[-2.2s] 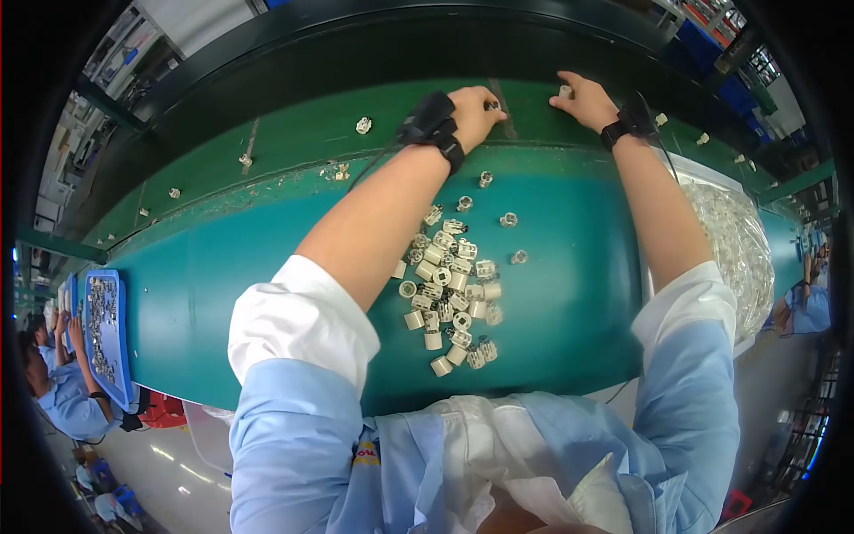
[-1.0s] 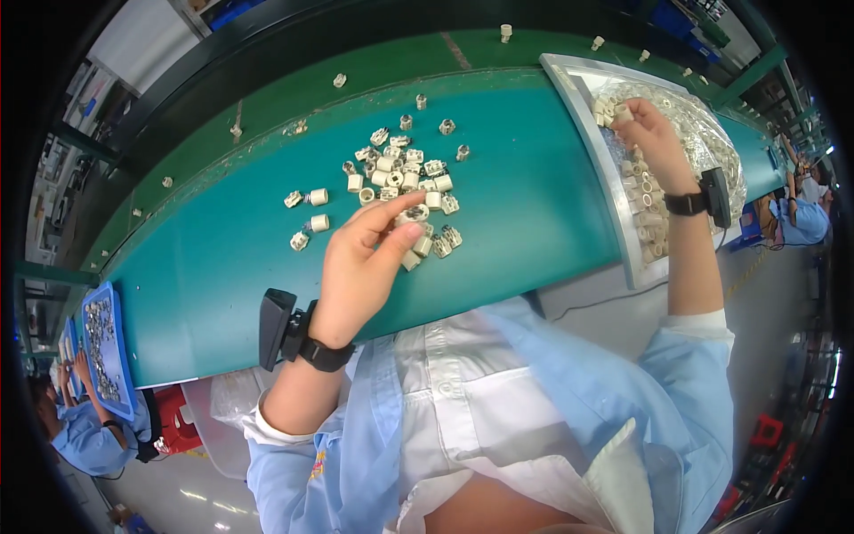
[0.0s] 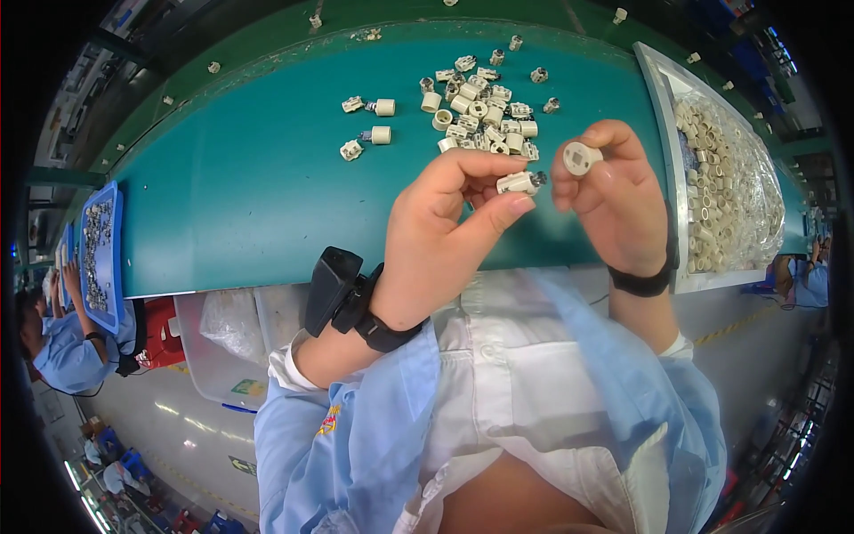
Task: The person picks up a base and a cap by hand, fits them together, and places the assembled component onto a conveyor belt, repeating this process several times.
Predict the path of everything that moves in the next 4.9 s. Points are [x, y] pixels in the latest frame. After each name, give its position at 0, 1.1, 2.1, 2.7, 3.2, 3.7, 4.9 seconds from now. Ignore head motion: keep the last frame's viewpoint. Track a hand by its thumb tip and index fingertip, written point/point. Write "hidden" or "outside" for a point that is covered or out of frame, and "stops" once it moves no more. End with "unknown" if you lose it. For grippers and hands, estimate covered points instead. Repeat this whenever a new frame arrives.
cream base with metal contacts: [519, 184] [507, 193] [509, 194] [521, 194] [564, 94] hidden [657, 35]
cream cylindrical cap: [580, 158] [555, 167] [553, 190] [549, 190] [584, 98] hidden [661, 29]
cream base with metal contacts: [450, 3] [450, 3] [450, 3] [450, 3] [450, 3] hidden [601, 19]
left hand: [517, 204]/[513, 162] [469, 168]/[506, 177] [492, 217]/[497, 212] [503, 208]/[503, 206] [559, 115]/[555, 87] outside [629, 25]/outside
right hand: [607, 164]/[581, 135] [560, 185]/[548, 141] [551, 209]/[545, 161] [540, 209]/[533, 169] [578, 100]/[557, 79] [621, 1]/outside [720, 131]/[717, 115]

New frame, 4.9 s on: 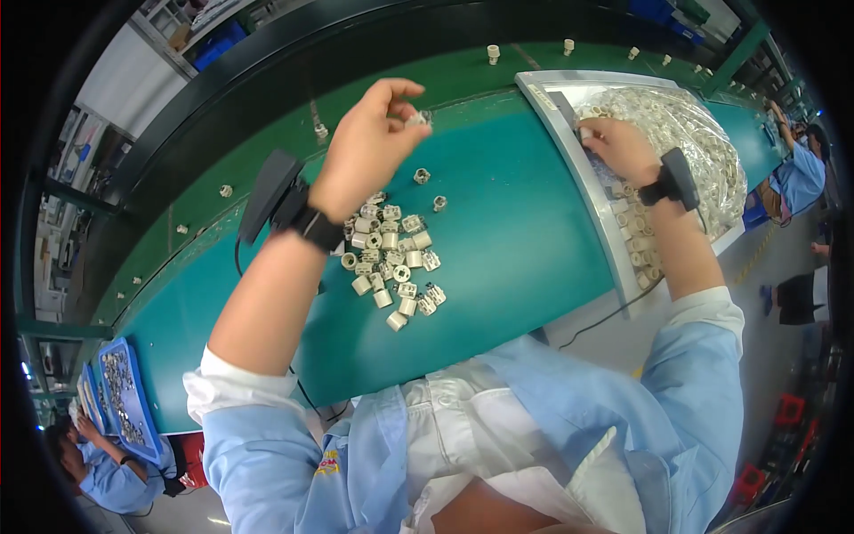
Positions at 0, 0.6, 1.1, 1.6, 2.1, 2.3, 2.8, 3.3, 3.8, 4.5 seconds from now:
cream base with metal contacts: [418, 120] [404, 296] [387, 305] [391, 307] [401, 302] [405, 302] [412, 304] [422, 305] [425, 298] [429, 299]
cream cylindrical cap: [586, 133] [529, 187] [435, 251] [432, 273] [433, 281] [436, 283] [433, 289] [432, 298] [431, 294] [423, 302]
left hand: [421, 129]/[413, 96] [397, 320]/[384, 287] [364, 337]/[355, 316] [361, 341]/[344, 324] [361, 345]/[348, 321] [355, 346]/[352, 323] [354, 350]/[355, 331] [353, 352]/[360, 335] [348, 348]/[355, 332] [344, 349]/[354, 335]
right hand: [591, 140]/[583, 123] [505, 217]/[478, 200] [398, 282]/[374, 283] [389, 315]/[369, 297] [391, 329]/[372, 313] [393, 331]/[374, 320] [390, 335]/[369, 324] [387, 339]/[367, 335] [384, 337]/[364, 331] [378, 340]/[357, 337]

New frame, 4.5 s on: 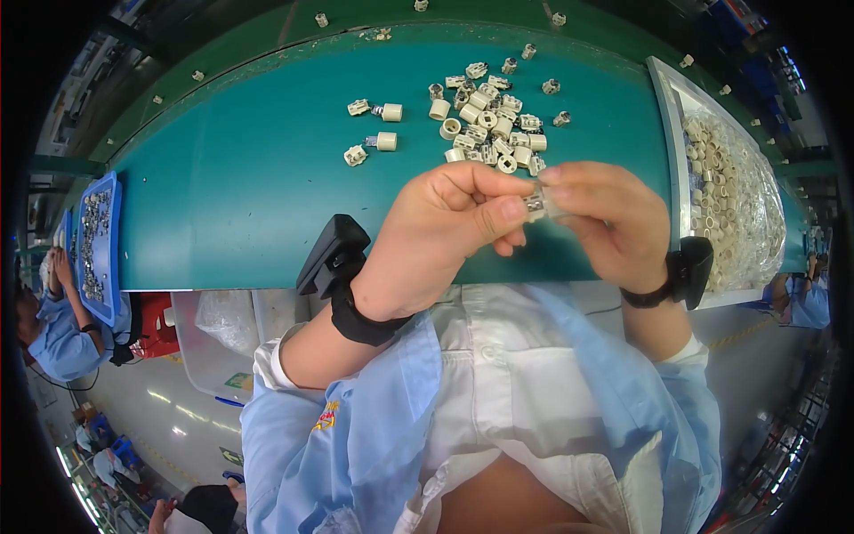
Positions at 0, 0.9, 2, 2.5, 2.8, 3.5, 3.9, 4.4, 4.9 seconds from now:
cream base with metal contacts: [535, 204] [560, 145] hidden [678, 50] stops
cream cylindrical cap: [558, 200] [598, 139] hidden [685, 47] stops
cream base with metal contacts: [558, 19] [558, 19] [558, 19] [641, 65] [617, 119] [570, 144] [576, 172] [545, 183] [542, 181]
cream cylindrical cap: hidden hidden hidden hidden hidden [715, 127] [630, 181] [581, 178] [586, 181]
left hand: [518, 205]/[531, 191] [565, 132]/[541, 75] [483, 1]/outside [627, 63]/[624, 64] [597, 119]/[600, 112] [556, 144]/[555, 131] [561, 180]/[561, 150] [525, 177]/[530, 169] [525, 194]/[523, 169]
right hand: [560, 213]/[553, 193] [581, 151]/[565, 102] [638, 6]/outside [638, 109]/[630, 68] [723, 115]/[722, 108] [718, 135]/[720, 123] [638, 201]/[621, 151] [589, 202]/[594, 162] [591, 204]/[592, 159]

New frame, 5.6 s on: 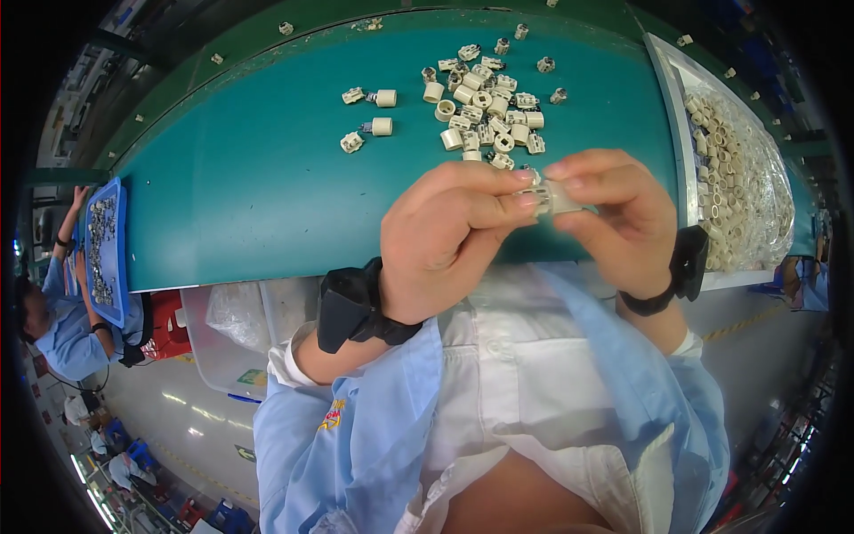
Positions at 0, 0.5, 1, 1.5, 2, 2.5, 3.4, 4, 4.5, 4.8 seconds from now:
cream base with metal contacts: [536, 199] [544, 176] outside [661, 20] hidden hidden hidden hidden hidden hidden
cream cylindrical cap: [564, 195] [574, 170] outside [666, 11] [673, 28] [678, 46] stops
cream base with metal contacts: outside outside outside outside outside [599, 7] [537, 143] [515, 161] [507, 177] [515, 177]
cream cylindrical cap: hidden hidden hidden hidden hidden hidden [720, 138] [618, 170] [551, 168] [548, 179]
cream base with metal contacts: [551, 3] [551, 3] [551, 3] [551, 3] outside [657, 15] [501, 142] [466, 165] [458, 184] [465, 182]
left hand: [516, 216]/[517, 208] [525, 184]/[525, 173] [520, 14]/outside outside outside [638, 3]/[634, 8] [540, 138]/[546, 132] [502, 163]/[513, 151] [494, 178]/[501, 163] [506, 181]/[508, 161]
right hand: [559, 224]/[567, 191] [561, 178]/[556, 138] outside [658, 12]/[659, 1] outside [667, 37]/[661, 16] [718, 139]/[717, 132] [619, 183]/[611, 138] [567, 169]/[545, 145] [557, 169]/[541, 156]

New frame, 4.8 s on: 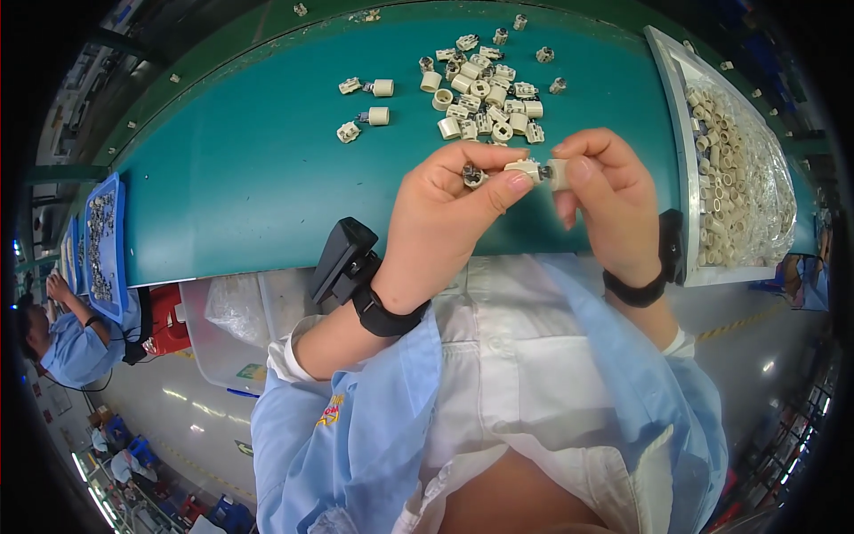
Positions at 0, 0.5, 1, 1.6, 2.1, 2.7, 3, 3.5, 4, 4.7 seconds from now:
cream base with metal contacts: [527, 171] [528, 170] [554, 203] [548, 218] [579, 58] outside outside stops
cream cylindrical cap: [562, 174] [560, 161] [598, 214] [595, 229] [621, 56] outside outside stops
cream base with metal contacts: [472, 175] [474, 176] [488, 226] [491, 258] [450, 164] [381, 97] [396, 93] [468, 112] [561, 175] [536, 156]
cream cylindrical cap: hidden hidden hidden hidden hidden hidden hidden [726, 96] [702, 141] [615, 128]
left hand: [518, 176]/[519, 153] [513, 166]/[519, 154] [544, 227]/[540, 213] [534, 238]/[547, 235] [501, 145]/[487, 127] [409, 42]/[407, 37] [414, 46]/[418, 35] [500, 82]/[501, 64] [594, 173]/[581, 150] [539, 153]/[543, 133]
right hand: [573, 165]/[555, 149] [575, 150]/[558, 144] [604, 197]/[597, 194] [575, 244]/[567, 199] [601, 70]/[593, 44] outside [673, 7]/[680, 11] [721, 95]/[728, 96] [707, 156]/[673, 124] [643, 123]/[594, 100]

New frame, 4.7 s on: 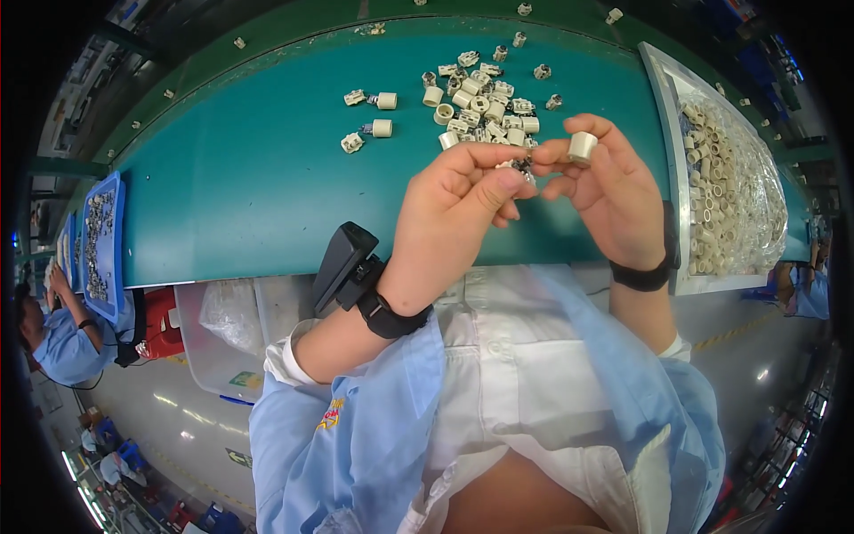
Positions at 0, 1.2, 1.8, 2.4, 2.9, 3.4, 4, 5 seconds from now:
cream base with metal contacts: [516, 171] [508, 182] [516, 187] [517, 192] [509, 196] [519, 194] [563, 127] hidden
cream cylindrical cap: [582, 148] [557, 171] [551, 184] [541, 192] [531, 198] [547, 191] [597, 133] [672, 17]
left hand: [514, 172]/[519, 153] [517, 198]/[502, 165] [509, 207]/[505, 180] [514, 211]/[504, 191] [509, 216]/[499, 195] [524, 216]/[508, 189] [555, 131]/[521, 55] [472, 6]/[470, 2]
right hand: [607, 143]/[565, 123] [563, 197]/[565, 153] [550, 206]/[548, 176] [546, 206]/[540, 182] [539, 213]/[529, 193] [546, 213]/[534, 171] [581, 148]/[578, 108] [666, 22]/[666, 12]

